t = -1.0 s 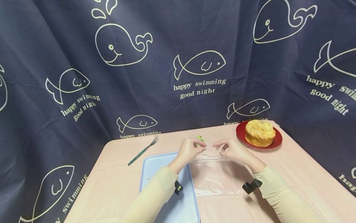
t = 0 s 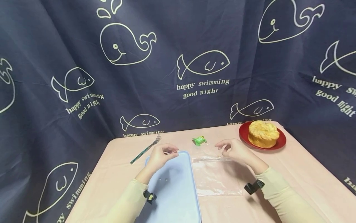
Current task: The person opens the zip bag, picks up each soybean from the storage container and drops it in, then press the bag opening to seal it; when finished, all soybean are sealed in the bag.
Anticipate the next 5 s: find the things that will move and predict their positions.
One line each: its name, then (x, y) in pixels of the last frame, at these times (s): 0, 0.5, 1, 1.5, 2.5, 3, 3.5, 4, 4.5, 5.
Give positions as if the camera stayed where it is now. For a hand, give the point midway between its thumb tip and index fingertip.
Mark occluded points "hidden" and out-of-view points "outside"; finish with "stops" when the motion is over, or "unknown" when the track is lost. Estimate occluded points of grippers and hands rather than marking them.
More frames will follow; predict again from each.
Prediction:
soybean: (151, 179) (151, 179) (151, 179) (152, 176) (200, 145) hidden hidden hidden hidden hidden
soybean: (160, 180) (160, 180) (160, 180) (160, 180) (160, 180) (160, 180) (160, 180) (160, 180) (160, 179) (170, 159)
left hand: (181, 153) (160, 168) (154, 176) (155, 175) (203, 145) (209, 148) (185, 154) (163, 176) (164, 180) (173, 159)

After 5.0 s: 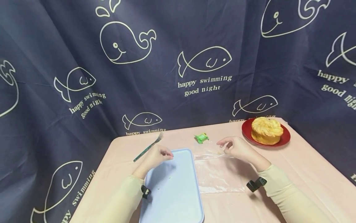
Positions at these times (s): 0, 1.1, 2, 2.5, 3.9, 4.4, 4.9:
soybean: (172, 157) (208, 146) hidden hidden hidden hidden hidden
soybean: (169, 177) (169, 177) (169, 177) (170, 177) (208, 146) hidden hidden
left hand: (176, 158) (211, 146) (171, 175) (173, 178) (212, 146) (203, 144) (171, 165)

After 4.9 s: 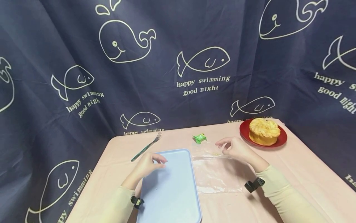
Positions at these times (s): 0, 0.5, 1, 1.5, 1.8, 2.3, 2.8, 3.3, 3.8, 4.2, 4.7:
soybean: (156, 188) (156, 188) (157, 188) (159, 182) (166, 168) (194, 146) (208, 147) hidden hidden hidden hidden
left hand: (170, 165) (159, 188) (160, 189) (162, 183) (169, 169) (197, 147) (211, 147) (204, 150) (164, 172) (149, 197) (148, 202)

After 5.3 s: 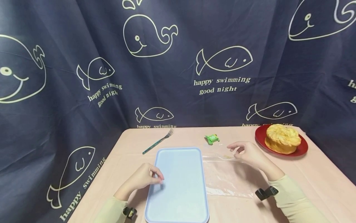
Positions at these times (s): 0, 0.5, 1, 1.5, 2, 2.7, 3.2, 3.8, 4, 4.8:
clear zip bag: (224, 154) (223, 154) (223, 154) (223, 154) (222, 154) (225, 156) (226, 158) (230, 161) stops
soybean: (162, 180) (196, 150) (222, 148) hidden hidden hidden hidden hidden hidden hidden
left hand: (166, 182) (201, 150) (226, 149) (219, 144) (213, 146) (211, 145) (214, 142) (241, 147) (240, 148) (233, 147)
right hand: (236, 152) (236, 151) (235, 152) (236, 151) (236, 148) (243, 150) stops

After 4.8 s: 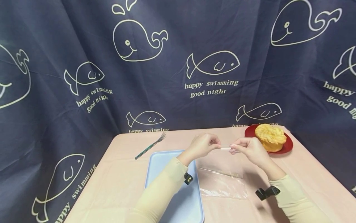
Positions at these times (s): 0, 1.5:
left hand: (224, 147) (201, 145)
right hand: (234, 148) (240, 144)

